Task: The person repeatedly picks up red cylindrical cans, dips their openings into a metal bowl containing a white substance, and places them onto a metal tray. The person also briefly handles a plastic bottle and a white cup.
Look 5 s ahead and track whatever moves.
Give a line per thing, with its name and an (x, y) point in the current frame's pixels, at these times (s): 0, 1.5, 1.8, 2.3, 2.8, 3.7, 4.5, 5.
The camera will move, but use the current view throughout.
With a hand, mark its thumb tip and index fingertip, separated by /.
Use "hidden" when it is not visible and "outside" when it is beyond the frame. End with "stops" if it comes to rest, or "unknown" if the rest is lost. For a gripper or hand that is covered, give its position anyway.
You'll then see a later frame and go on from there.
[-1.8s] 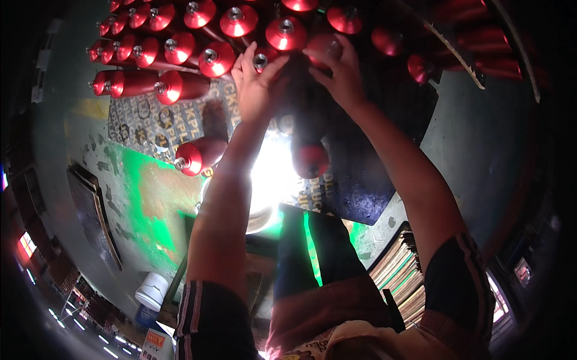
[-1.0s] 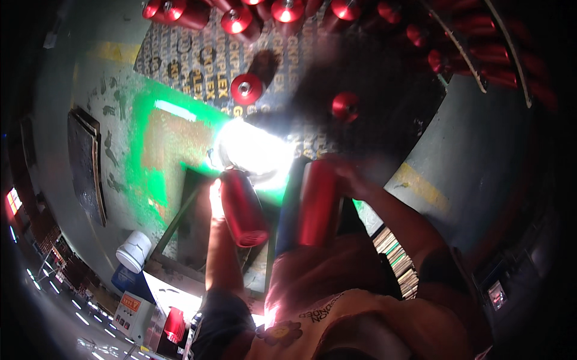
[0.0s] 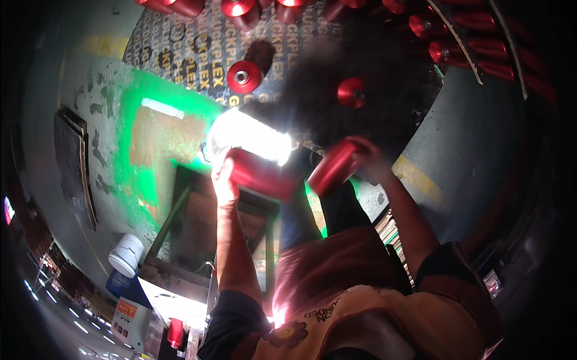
red metal can: (260, 174) hidden (306, 101) stops
red metal can: (338, 166) hidden (398, 110) stops
red metal can: (240, 9) (217, 105) (227, 207) (215, 216) (241, 143) (267, 117) stops
red metal can: (442, 52) (438, 111) (316, 205) (261, 228) (355, 147) (366, 145) stops
red metal can: (243, 7) (243, 7) (243, 7) hidden hidden (239, 7) (198, 180) (201, 220)
red metal can: (420, 25) (420, 25) (420, 25) (420, 25) (420, 25) (416, 23) (359, 166) (257, 223)
left hand: (234, 160)/(236, 151) (212, 83)/(204, 59) (244, 178)/(245, 180) (213, 196)/(225, 191) (255, 148)/(247, 136) (245, 14)/(235, 2) (164, 155)/(174, 144) (199, 195)/(209, 187)
right hand: (350, 157)/(346, 139) (454, 127)/(458, 111) (329, 173)/(315, 164) (257, 197)/(242, 202) (354, 158)/(355, 145) (395, 25)/(403, 14) (378, 137)/(357, 119) (249, 191)/(236, 194)

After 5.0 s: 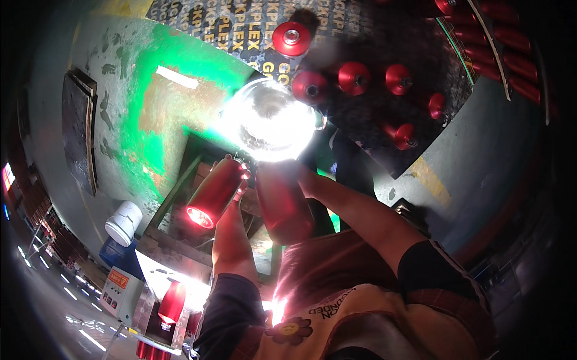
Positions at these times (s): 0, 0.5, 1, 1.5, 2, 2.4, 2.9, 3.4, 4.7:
red metal can: (292, 38) (292, 38) (292, 38) (292, 38) (276, 66) (300, 275) (291, 349) outside (173, 356)
red metal can: (310, 87) (310, 87) (310, 87) (310, 87) (316, 111) (376, 236) (339, 302) outside (181, 357)
red metal can: (215, 192) (229, 174) (248, 60) (251, 61) (266, 106) (233, 249) (222, 340) outside (170, 354)
red metal can: (284, 200) (321, 170) (362, 126) (357, 120) (381, 202) (390, 256) (365, 305) outside outside
left hand: (214, 164)/(227, 156) (203, 156)/(212, 143) (260, 64)/(251, 49) (249, 34)/(241, 24) (267, 78)/(265, 69) (292, 274)/(293, 270) (291, 345)/(286, 341) outside (173, 353)/(169, 352)
right hand: (276, 164)/(259, 166) (338, 160)/(335, 144) (351, 135)/(350, 129) (336, 123)/(340, 103) (313, 135)/(311, 120) (377, 257)/(378, 246) (347, 314)/(342, 309) outside outside/(154, 359)

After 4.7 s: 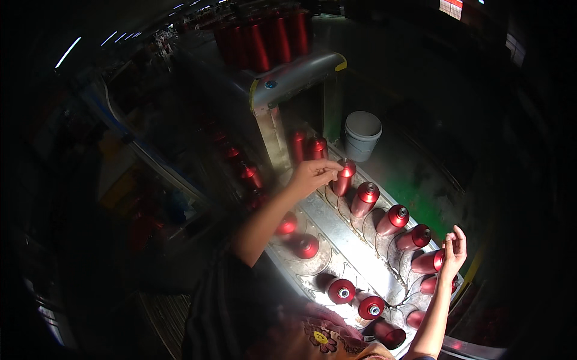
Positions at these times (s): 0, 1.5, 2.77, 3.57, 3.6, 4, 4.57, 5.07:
red metal can: (441, 351) (441, 351) (441, 351) (441, 351) (441, 351) (441, 351) outside outside
red metal can: (443, 338) (443, 338) (443, 338) (443, 338) (443, 338) (444, 359) hidden hidden
left hand: (334, 174)/(338, 168) (378, 314)/(382, 294) outside outside outside outside outside outside
right hand: (447, 238)/(453, 228) (442, 352)/(448, 347) outside outside outside outside outside unknown

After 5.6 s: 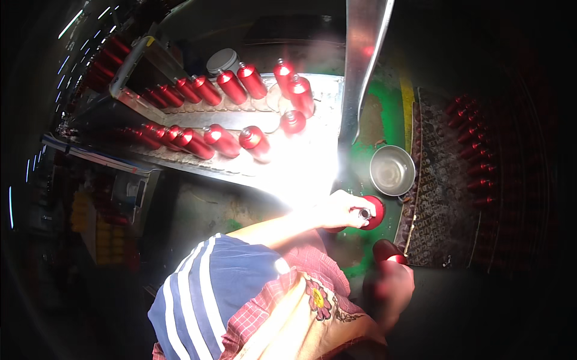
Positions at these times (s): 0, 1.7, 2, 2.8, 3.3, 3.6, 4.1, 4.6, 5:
red metal can: (368, 212) (186, 115) (187, 118) (183, 118) hidden hidden hidden hidden hidden
red metal can: (335, 223) (173, 121) (172, 125) (162, 122) hidden hidden hidden hidden hidden
red metal can: (389, 256) (206, 117) (206, 119) (231, 121) hidden hidden hidden hidden hidden
red metal can: (377, 288) (218, 123) (217, 127) (259, 129) hidden hidden hidden hidden hidden
left hand: (358, 224)/(366, 214) (178, 115)/(184, 108) (177, 115)/(185, 108) (164, 101)/(166, 98) (176, 218)/(196, 223) (165, 282)/(175, 283) (101, 281)/(101, 278) (92, 240)/(90, 240) (97, 213)/(92, 212)
right hand: (389, 272)/(393, 268) (205, 119)/(208, 112) (207, 123)/(207, 111) (267, 107)/(262, 94) (255, 144)/(245, 131) (198, 260)/(188, 251) (101, 267)/(99, 257) (98, 242)/(95, 234) (105, 251)/(102, 244)

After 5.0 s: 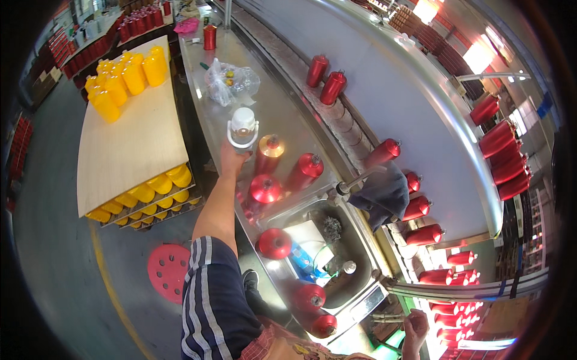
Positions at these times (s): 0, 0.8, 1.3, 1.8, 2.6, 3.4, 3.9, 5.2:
clear plastic bottle: (242, 138) (247, 245) outside outside hidden hidden hidden outside
white bottle lid with handle: (243, 123) (252, 225) outside hidden hidden outside outside hidden
left hand: (250, 152)/(236, 135) (263, 239)/(247, 193) outside/(378, 351) outside unknown
right hand: (406, 320)/(412, 312) (357, 319)/(370, 296) outside/(394, 345) outside/(395, 359) unknown

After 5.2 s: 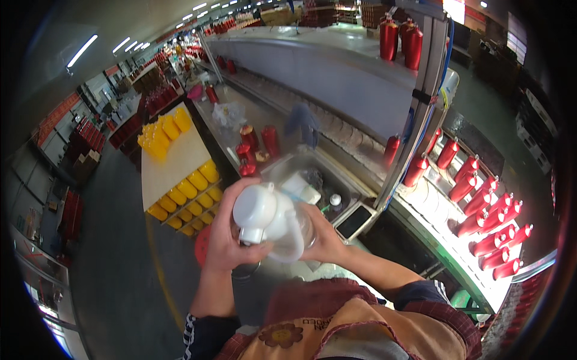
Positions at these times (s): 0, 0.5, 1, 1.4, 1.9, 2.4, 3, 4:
clear plastic bottle: (290, 229) (267, 225) (222, 175) (211, 153) (202, 136) (223, 130) (235, 138) hidden
white bottle lid with handle: (262, 214) (243, 206) (206, 157) (201, 137) (190, 122) (217, 120) (231, 130) hidden
left hand: (270, 248)/(253, 180) (260, 243)/(243, 188) (211, 176)/(202, 147) (207, 150)/(198, 126) (198, 130)/(186, 113) (225, 123)/(211, 116) (237, 136)/(222, 129) (303, 213)/(307, 211)
right hand: (289, 253)/(293, 205) (272, 249)/(272, 205) (228, 199)/(230, 167) (215, 174)/(221, 148) (207, 151)/(213, 128) (314, 162)/(323, 148) (337, 185)/(345, 172) (415, 263)/(420, 256)

